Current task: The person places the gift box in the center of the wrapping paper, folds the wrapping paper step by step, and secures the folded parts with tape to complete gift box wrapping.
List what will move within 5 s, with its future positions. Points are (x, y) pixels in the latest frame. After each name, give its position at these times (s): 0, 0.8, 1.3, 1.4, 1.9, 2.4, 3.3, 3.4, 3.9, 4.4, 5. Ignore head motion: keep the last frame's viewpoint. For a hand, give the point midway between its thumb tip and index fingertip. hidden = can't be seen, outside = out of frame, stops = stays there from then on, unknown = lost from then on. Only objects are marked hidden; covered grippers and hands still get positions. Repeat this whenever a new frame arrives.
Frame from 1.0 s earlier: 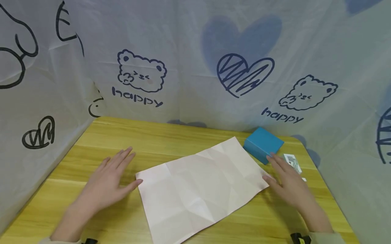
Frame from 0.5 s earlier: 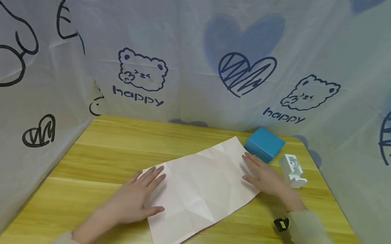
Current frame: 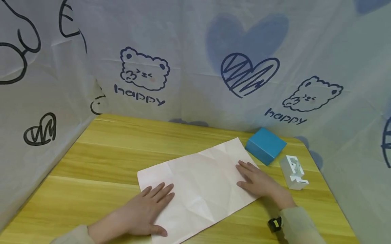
left hand: (172, 207) (153, 184) (150, 179) (150, 179) unknown
right hand: (233, 171) (236, 188) (235, 188) (235, 187) (236, 187) (237, 184) (272, 150) stops

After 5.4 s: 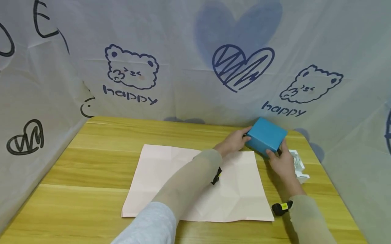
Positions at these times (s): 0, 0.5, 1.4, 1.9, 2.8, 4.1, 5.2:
pink wrapping paper: (202, 188) (202, 188) (202, 188) (202, 188) (202, 188) (202, 188) (199, 207)
blue gift box: (266, 137) (259, 130) (213, 149) (203, 173) (206, 183) (199, 190) (199, 190)
left hand: (247, 131) (239, 127) (193, 148) (185, 167) (186, 178) (194, 176) unknown
right hand: (271, 141) (266, 133) (224, 150) (215, 168) (216, 175) (253, 174) (254, 167)

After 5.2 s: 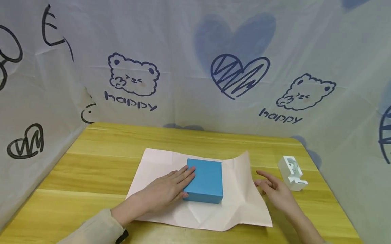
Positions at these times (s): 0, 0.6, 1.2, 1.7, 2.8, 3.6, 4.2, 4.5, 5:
pink wrapping paper: (199, 205) (194, 205) (216, 190) (204, 188) (205, 187) (205, 186) (203, 183) (201, 181) (199, 180)
right hand: (253, 172) (232, 177) (214, 188) (204, 188) (212, 179) (213, 176) (217, 166) (219, 161) (216, 175)

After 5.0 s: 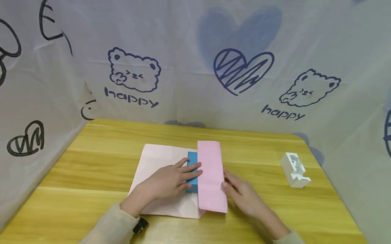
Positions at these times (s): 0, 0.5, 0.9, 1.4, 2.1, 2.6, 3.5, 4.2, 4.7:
right hand: (219, 173) (215, 189) (217, 185) (225, 204) (227, 210) (220, 210) (222, 189) (224, 198) (223, 205)

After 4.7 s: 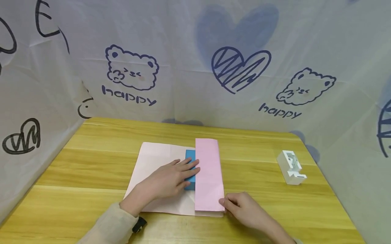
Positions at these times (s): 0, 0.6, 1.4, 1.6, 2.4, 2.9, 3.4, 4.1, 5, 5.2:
right hand: (221, 202) (222, 197) (216, 148) (214, 145) (214, 141) (216, 142) (216, 159) (213, 165) unknown

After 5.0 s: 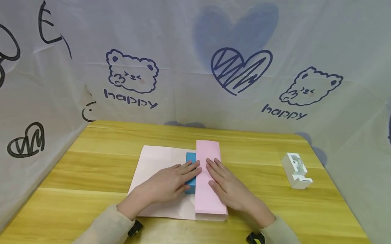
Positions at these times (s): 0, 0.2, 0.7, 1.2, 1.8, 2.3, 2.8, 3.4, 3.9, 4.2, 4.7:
pink wrapping paper: (202, 180) (201, 180) (190, 181) (178, 182) (179, 181) (179, 179) (201, 180) stops
left hand: (195, 175) (187, 171) (146, 160) (145, 161) (150, 157) (163, 143) (197, 134) (211, 143) (211, 154) (206, 159) (207, 158)

